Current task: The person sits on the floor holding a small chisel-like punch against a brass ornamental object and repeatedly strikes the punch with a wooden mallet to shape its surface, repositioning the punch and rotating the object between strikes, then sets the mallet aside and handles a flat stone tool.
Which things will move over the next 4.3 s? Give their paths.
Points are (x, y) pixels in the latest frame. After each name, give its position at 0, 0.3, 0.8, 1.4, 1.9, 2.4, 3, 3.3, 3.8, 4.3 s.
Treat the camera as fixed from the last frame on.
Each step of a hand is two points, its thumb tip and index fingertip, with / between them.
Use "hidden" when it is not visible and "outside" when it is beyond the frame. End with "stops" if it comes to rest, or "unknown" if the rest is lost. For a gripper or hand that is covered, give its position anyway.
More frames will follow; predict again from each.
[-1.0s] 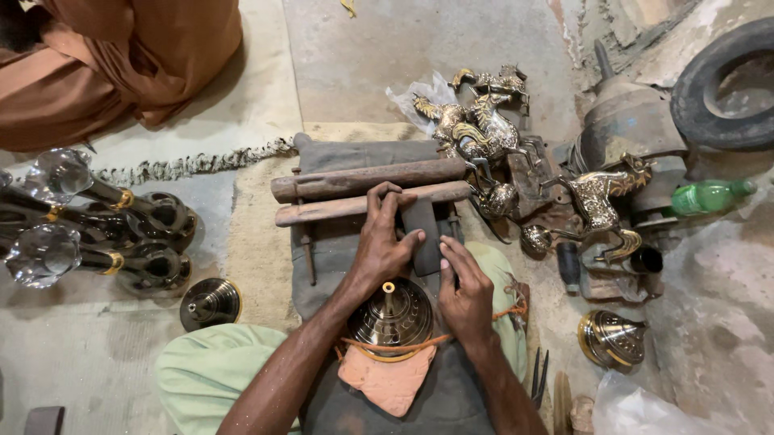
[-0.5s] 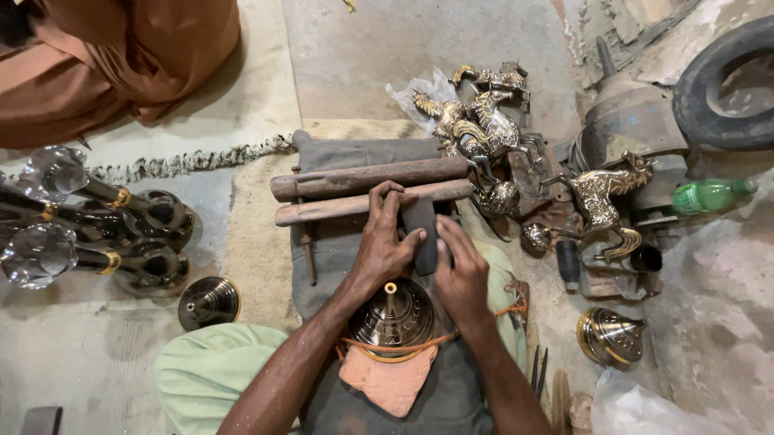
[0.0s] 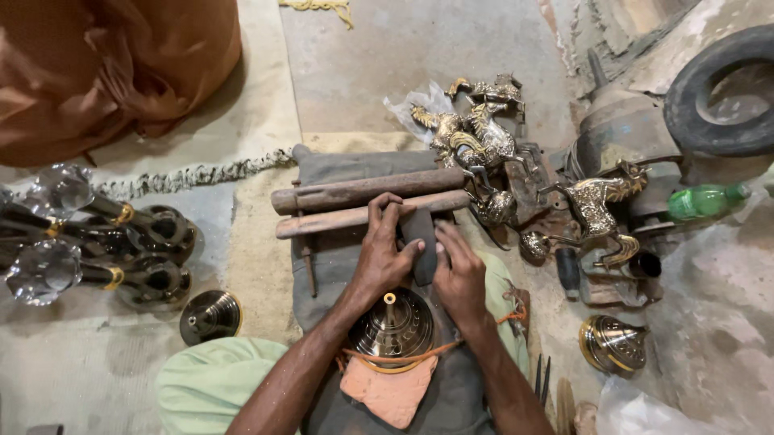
small thin metal chisel: (446, 256) (457, 290) (448, 264) (451, 280) (451, 282) (443, 258) (452, 285) (443, 253) (453, 279) (455, 289)
right hand: (442, 250)/(440, 234) (450, 277)/(447, 260) (443, 255)/(439, 236) (446, 266)/(441, 248) (448, 271)/(443, 253) (442, 254)/(438, 236) (450, 272)/(443, 252) (441, 251)/(437, 234) (447, 267)/(442, 250) (448, 274)/(444, 256)

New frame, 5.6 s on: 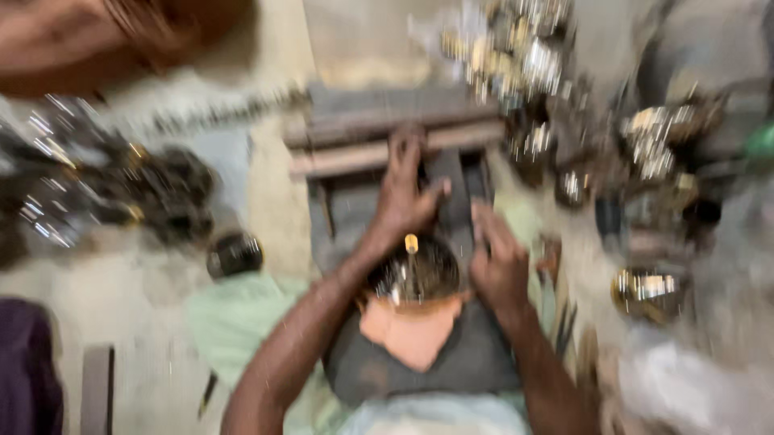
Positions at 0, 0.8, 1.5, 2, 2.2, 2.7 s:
small thin metal chisel: hidden (494, 251) (490, 226) (494, 249) (488, 213) (483, 204)
left hand: (447, 185)/(425, 131) (452, 194)/(434, 148) (454, 191)/(433, 143) stops
right hand: (483, 228)/(476, 207) (487, 232)/(479, 214) (485, 214)/(477, 199) (489, 229)/(480, 213) (483, 205)/(475, 190) (480, 196)/(473, 179)

